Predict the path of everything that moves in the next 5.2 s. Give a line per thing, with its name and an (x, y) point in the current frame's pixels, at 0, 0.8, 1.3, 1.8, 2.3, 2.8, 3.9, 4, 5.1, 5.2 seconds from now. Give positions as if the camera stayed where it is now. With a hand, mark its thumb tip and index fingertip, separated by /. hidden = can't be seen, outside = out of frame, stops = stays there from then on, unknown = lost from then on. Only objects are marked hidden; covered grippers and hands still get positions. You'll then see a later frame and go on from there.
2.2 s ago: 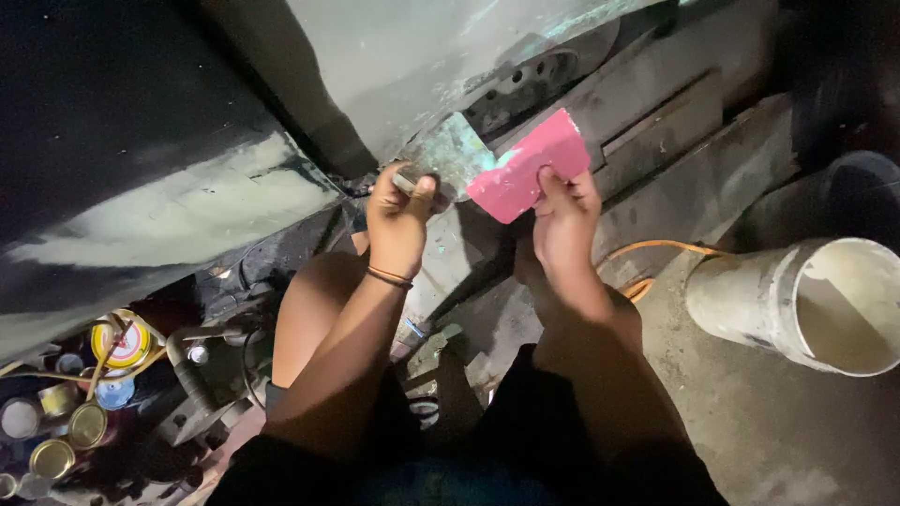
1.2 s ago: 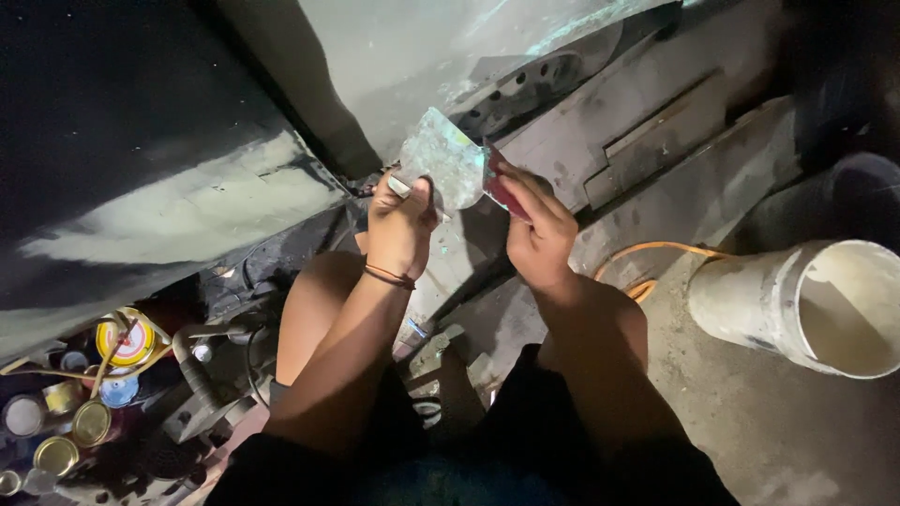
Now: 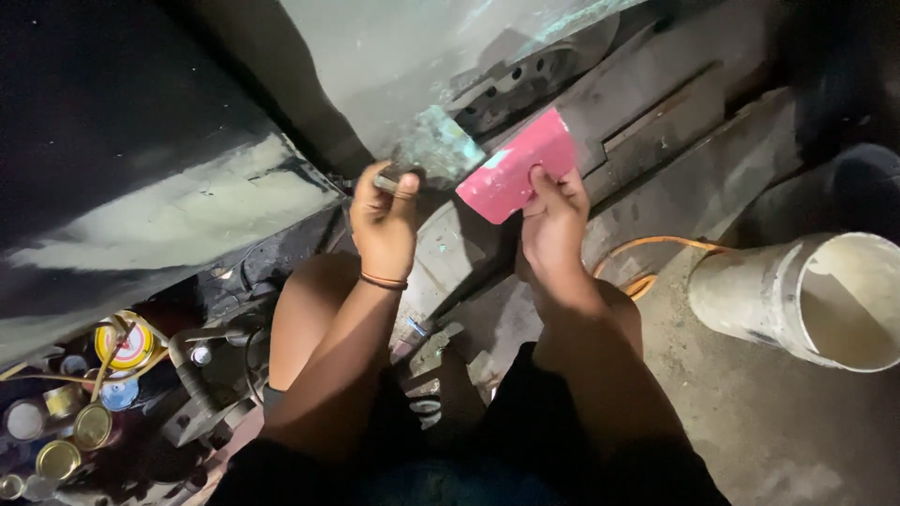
metal putty knife: (437, 148) (437, 159) (423, 161) (400, 158) (412, 157) (457, 171) (401, 140) (392, 149) (463, 140) (463, 142)
pink plastic spreader: (517, 166) (534, 150) outside (405, 5) outside (380, 3) outside outside (545, 157) (545, 166)
left hand: (407, 178)/(400, 171) (423, 180)/(420, 166) (407, 178)/(407, 181) (410, 176)/(409, 182) (395, 171)/(387, 189) (404, 179)/(398, 187) (394, 172)/(394, 184) (396, 175)/(393, 187) (445, 169)/(435, 154) (445, 172)/(436, 158)
right hand: (540, 167)/(548, 159) (556, 156)/(567, 142) (531, 18)/outside (411, 46)/(414, 8) outside (395, 49)/(390, 41) (454, 13)/outside (436, 20)/(423, 17) (550, 170)/(553, 157) (542, 174)/(543, 162)

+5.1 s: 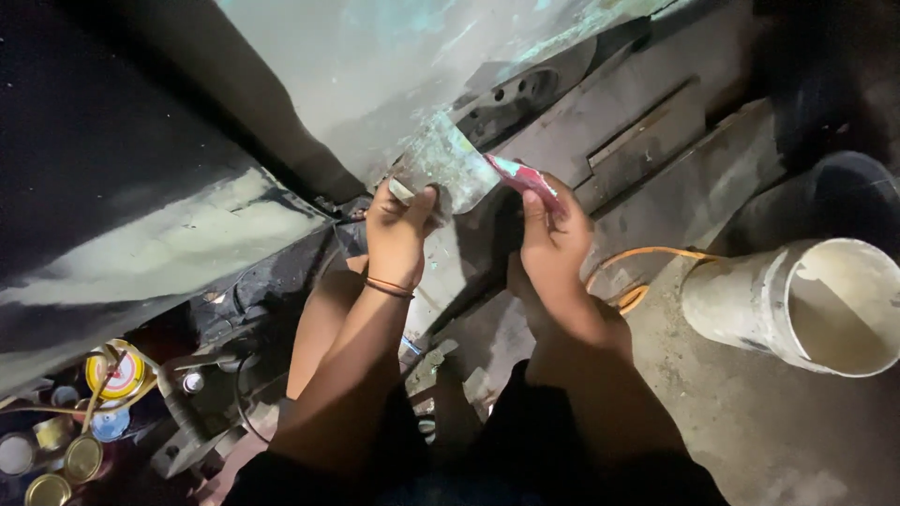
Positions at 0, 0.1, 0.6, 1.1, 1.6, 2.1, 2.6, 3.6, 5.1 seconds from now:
metal putty knife: (447, 164) (447, 167) (438, 181) (430, 179) (423, 175) (447, 183) (423, 175) (427, 178) (435, 179)
pink plastic spreader: (525, 180) (525, 189) (501, 202) (496, 186) (507, 188) (499, 191) (468, 210) (506, 185) (507, 187)
left hand: (430, 193)/(420, 179) (430, 196)/(421, 183) (423, 205)/(414, 202) (415, 199)/(402, 190) (406, 204)/(393, 185) (429, 212)/(423, 190) (411, 207)/(409, 195) (412, 208)/(407, 193) (419, 208)/(410, 190)
right hand: (530, 193)/(532, 180) (522, 197)/(523, 185) (505, 202)/(493, 190) (509, 202)/(503, 185) (517, 194)/(538, 178) (507, 198)/(527, 183) (478, 227)/(461, 213) (517, 195)/(530, 177) (518, 198)/(530, 186)

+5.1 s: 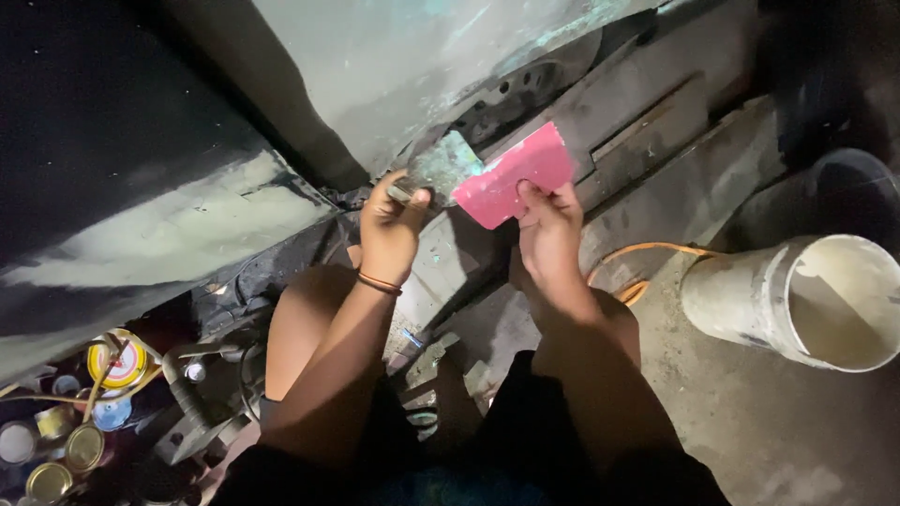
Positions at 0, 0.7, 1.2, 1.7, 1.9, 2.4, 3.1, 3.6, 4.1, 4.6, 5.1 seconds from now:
pink plastic spreader: (515, 174) (483, 196) (532, 166) (510, 180) (508, 178) (496, 188) (543, 175) (517, 175) (517, 179) (541, 162) (521, 174)
left hand: (427, 195)/(417, 177) (431, 196)/(431, 183) (407, 187)/(402, 178) (420, 195)/(417, 180) (434, 195)/(431, 176) (425, 193)/(422, 183) (416, 189)/(406, 176) (435, 197)/(429, 180) (430, 199)/(428, 183) (405, 188)/(399, 178) (439, 198)/(435, 182)
right hand: (525, 186)/(538, 174) (502, 219)/(492, 201) (535, 179)/(553, 166) (522, 191)/(538, 180) (518, 179)/(535, 169) (513, 201)/(504, 186) (553, 181)/(569, 167) (523, 181)/(538, 172) (521, 191)/(524, 182) (540, 178)/(544, 166) (533, 178)/(545, 168)

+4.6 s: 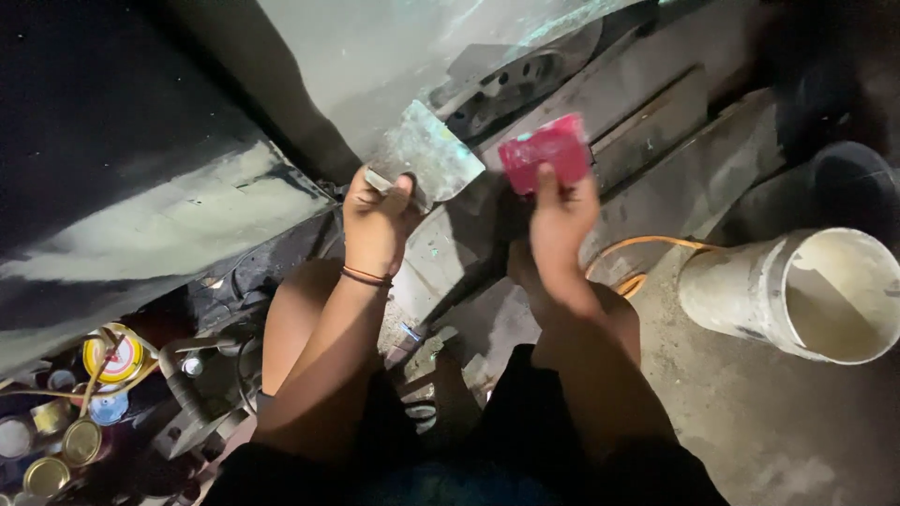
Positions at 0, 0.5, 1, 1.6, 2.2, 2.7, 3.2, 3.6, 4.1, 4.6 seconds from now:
metal putty knife: (427, 153) (455, 158) (448, 170) (434, 155) (461, 164) (437, 161) (439, 157) (469, 168) (421, 159) (437, 157)
pink plastic spreader: (543, 155) (522, 167) (534, 174) (559, 157) (522, 174) (489, 188) (551, 170) (520, 173) (474, 195) (538, 174)
left hand: (404, 180)/(398, 171) (439, 191)/(435, 175) (431, 190)/(429, 179) (411, 179)/(404, 171) (446, 197)/(439, 178) (427, 185)/(424, 177) (416, 183)/(407, 172) (453, 200)/(449, 182) (409, 190)/(406, 179) (410, 182)/(403, 171)
right hand: (541, 171)/(546, 158) (534, 170)/(546, 160) (538, 188)/(546, 176) (564, 169)/(576, 157) (531, 180)/(543, 172) (496, 203)/(484, 188) (562, 177)/(579, 167) (532, 179)/(544, 166) (486, 209)/(460, 197) (550, 178)/(566, 170)

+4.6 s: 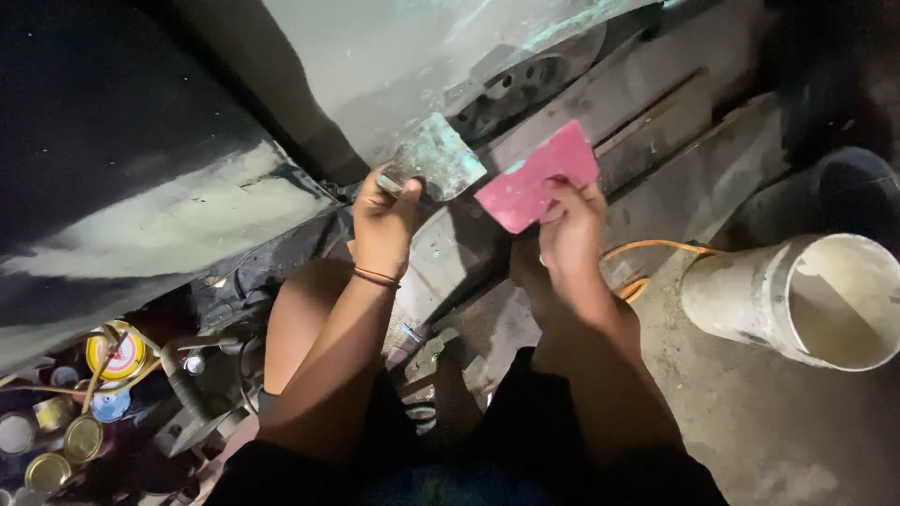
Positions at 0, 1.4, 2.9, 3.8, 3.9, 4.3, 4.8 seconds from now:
metal putty knife: (437, 157) (438, 164) (440, 190) (433, 194) (430, 191) (409, 198) (445, 179)
pink plastic spreader: (539, 176) (528, 176) outside outside outside outside (349, 30)
left hand: (410, 182)/(403, 172) (415, 185)/(410, 177) (417, 207)/(426, 181) (411, 203)/(419, 177) (409, 204)/(417, 177) (402, 202)/(412, 175) (418, 198)/(424, 186)
right hand: (550, 180)/(566, 172) (540, 180)/(556, 172) outside (474, 15)/outside (468, 11)/outside (429, 31)/(441, 13) (354, 70)/(361, 63)

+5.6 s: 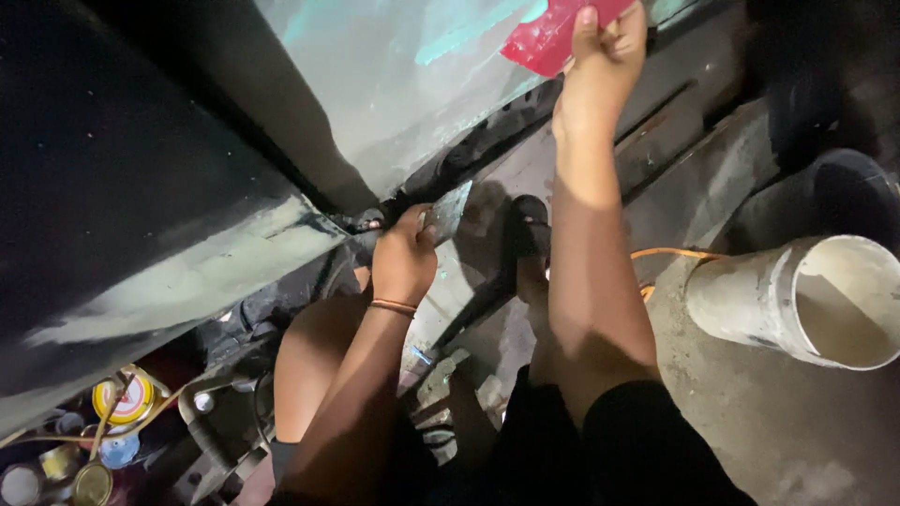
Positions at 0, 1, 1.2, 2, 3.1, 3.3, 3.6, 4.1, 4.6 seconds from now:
metal putty knife: (450, 212) (465, 209) (463, 208) (454, 206) (453, 189) (452, 191) (448, 194) (442, 186) (460, 188)
pink plastic spreader: (560, 28) (518, 29) (512, 28) (480, 37) (544, 192) (531, 206) (516, 213) (522, 201) (527, 198)
left hand: (426, 231)/(432, 208) (441, 227)/(448, 202) (440, 226)/(445, 201) (428, 224)/(437, 198) (432, 210)/(424, 197) (432, 213)/(423, 206) (427, 215)/(418, 205) (412, 212)/(399, 197) (439, 221)/(435, 205)
right hand: (589, 11)/(593, 1) (544, 17)/outside (530, 24)/outside (493, 43)/(502, 30) (555, 202)/(548, 204) (524, 207)/(515, 199) (518, 214)/(508, 200) (531, 213)/(528, 209) (538, 202)/(546, 189)

